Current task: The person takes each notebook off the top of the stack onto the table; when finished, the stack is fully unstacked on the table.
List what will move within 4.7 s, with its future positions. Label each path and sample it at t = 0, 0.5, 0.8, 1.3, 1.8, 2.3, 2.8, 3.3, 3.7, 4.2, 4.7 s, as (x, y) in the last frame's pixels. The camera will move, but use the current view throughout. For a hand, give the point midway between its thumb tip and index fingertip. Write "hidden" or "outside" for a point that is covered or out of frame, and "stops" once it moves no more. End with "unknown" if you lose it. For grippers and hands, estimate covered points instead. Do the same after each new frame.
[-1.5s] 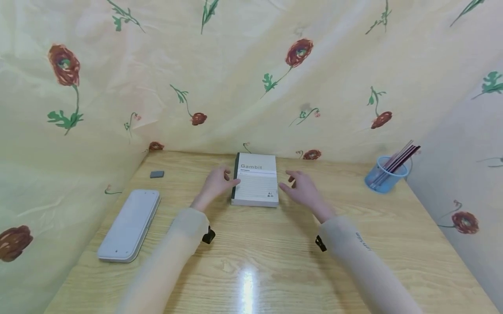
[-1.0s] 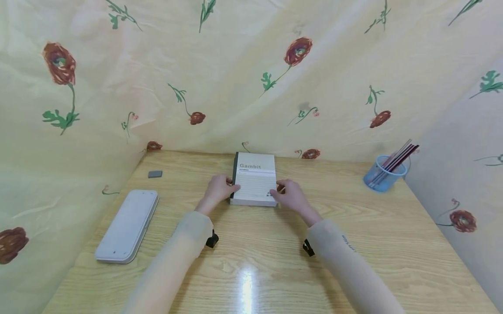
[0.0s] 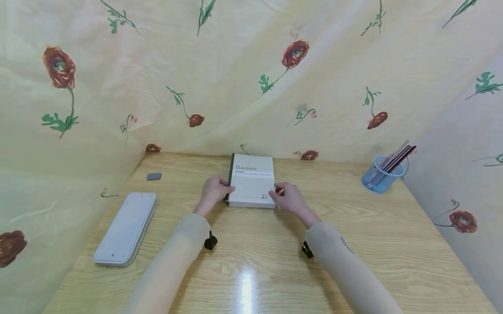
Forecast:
gray notebook with black spine: (251, 179) (235, 178) (218, 175) (203, 178) stops
left hand: (239, 187) (224, 185) (207, 183) (192, 186) (192, 187) (192, 190) (190, 188) (214, 173) (237, 183) (240, 189) (240, 188)

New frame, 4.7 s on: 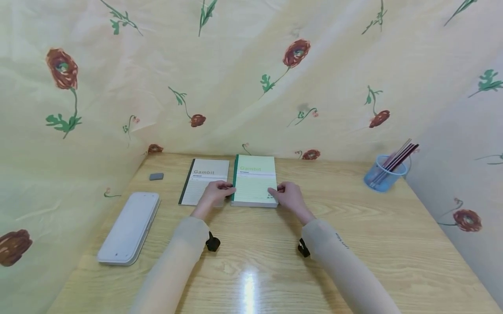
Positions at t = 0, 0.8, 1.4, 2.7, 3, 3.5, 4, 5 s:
light green notebook: (255, 179) (266, 178) (296, 174) (302, 185) stops
right hand: (280, 190) (292, 187) (322, 184) (331, 197) (330, 191) (304, 183) (283, 187) (280, 191)

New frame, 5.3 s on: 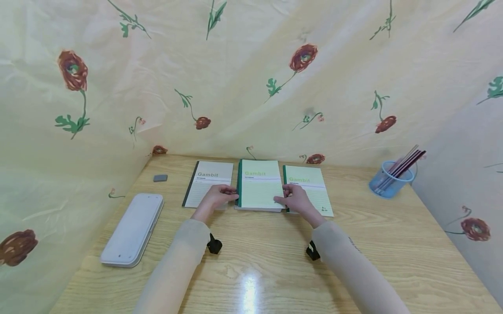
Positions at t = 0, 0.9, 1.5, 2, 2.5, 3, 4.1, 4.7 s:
light green notebook: (262, 184) (288, 183) (342, 187) (352, 195) stops
right hand: (287, 193) (317, 188) (373, 196) (382, 202) (384, 203) (386, 205) (386, 209) (360, 194)

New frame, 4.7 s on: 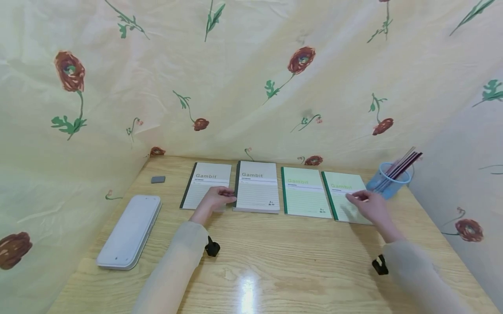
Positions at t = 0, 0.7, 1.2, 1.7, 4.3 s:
right hand: (358, 196) (290, 194) (281, 199) (282, 199) unknown

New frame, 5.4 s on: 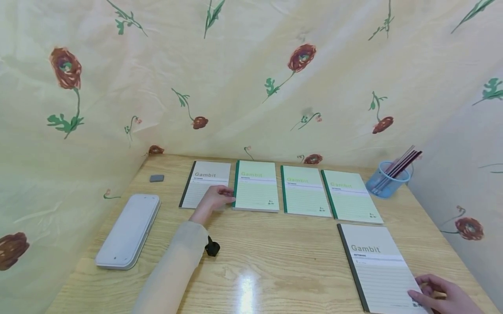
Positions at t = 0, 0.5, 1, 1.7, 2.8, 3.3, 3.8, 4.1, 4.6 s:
light green notebook: (256, 185) (256, 185) (256, 185) (256, 185) (256, 184) (258, 185) (264, 185) (273, 188) (296, 209)

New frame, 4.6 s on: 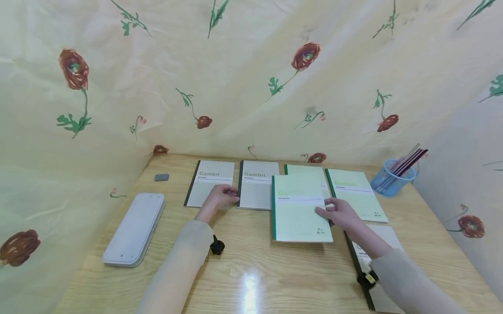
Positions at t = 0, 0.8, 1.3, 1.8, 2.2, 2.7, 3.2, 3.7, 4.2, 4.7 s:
light green notebook: (300, 208) (325, 256) (324, 259) stops
right hand: (326, 207) (352, 255) (352, 260) (353, 262) (354, 261) (353, 262) (351, 253) (328, 225) (300, 196) (285, 188)

